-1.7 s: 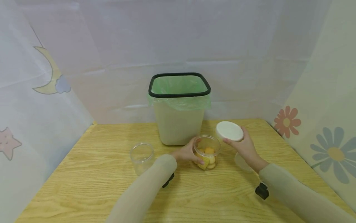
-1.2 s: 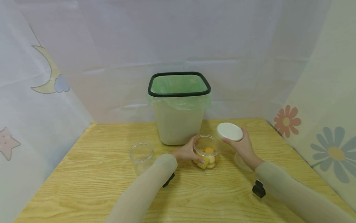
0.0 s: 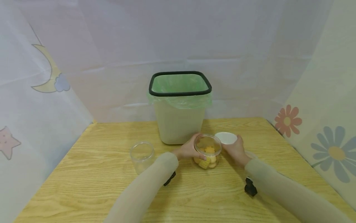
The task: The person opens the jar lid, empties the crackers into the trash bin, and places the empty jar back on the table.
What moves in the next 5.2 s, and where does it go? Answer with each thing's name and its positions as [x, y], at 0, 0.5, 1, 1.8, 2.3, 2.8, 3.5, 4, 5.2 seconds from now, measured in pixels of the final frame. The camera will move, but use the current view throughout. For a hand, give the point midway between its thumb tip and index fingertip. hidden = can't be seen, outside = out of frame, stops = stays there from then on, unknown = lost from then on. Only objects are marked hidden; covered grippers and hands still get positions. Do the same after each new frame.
clear plastic cracker jar: [207, 151] [207, 151] [207, 151] [207, 152] [207, 152] [208, 152] [204, 147] [199, 143] [179, 130]
left hand: [208, 145] [209, 145] [209, 145] [209, 144] [209, 145] [211, 145] [205, 138] [199, 134] [175, 120]
right hand: [234, 139] [231, 140] [230, 143] [235, 141] [230, 140] [228, 140] [230, 125] [229, 106] [212, 82]

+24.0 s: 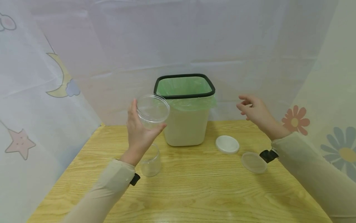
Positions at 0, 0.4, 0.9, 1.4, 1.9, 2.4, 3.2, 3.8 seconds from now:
clear plastic cracker jar: [152, 113] [154, 117] [158, 122] [164, 127] [169, 133] [175, 139] [180, 149] [182, 156]
left hand: [155, 112] [157, 115] [161, 121] [166, 125] [171, 131] [176, 136] [182, 145] [184, 152]
right hand: [242, 100] [241, 103] [241, 107] [242, 110] [242, 112] [244, 113] [246, 116] [245, 120]

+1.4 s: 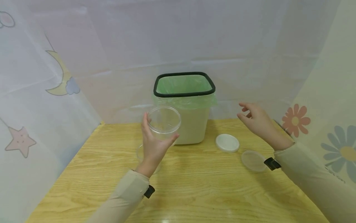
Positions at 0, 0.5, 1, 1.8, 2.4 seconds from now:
clear plastic cracker jar: [164, 125] [169, 131] [175, 137] [180, 147] [182, 154]
left hand: [166, 124] [171, 129] [176, 135] [182, 144] [184, 150]
right hand: [242, 108] [243, 111] [244, 112] [246, 115] [245, 118]

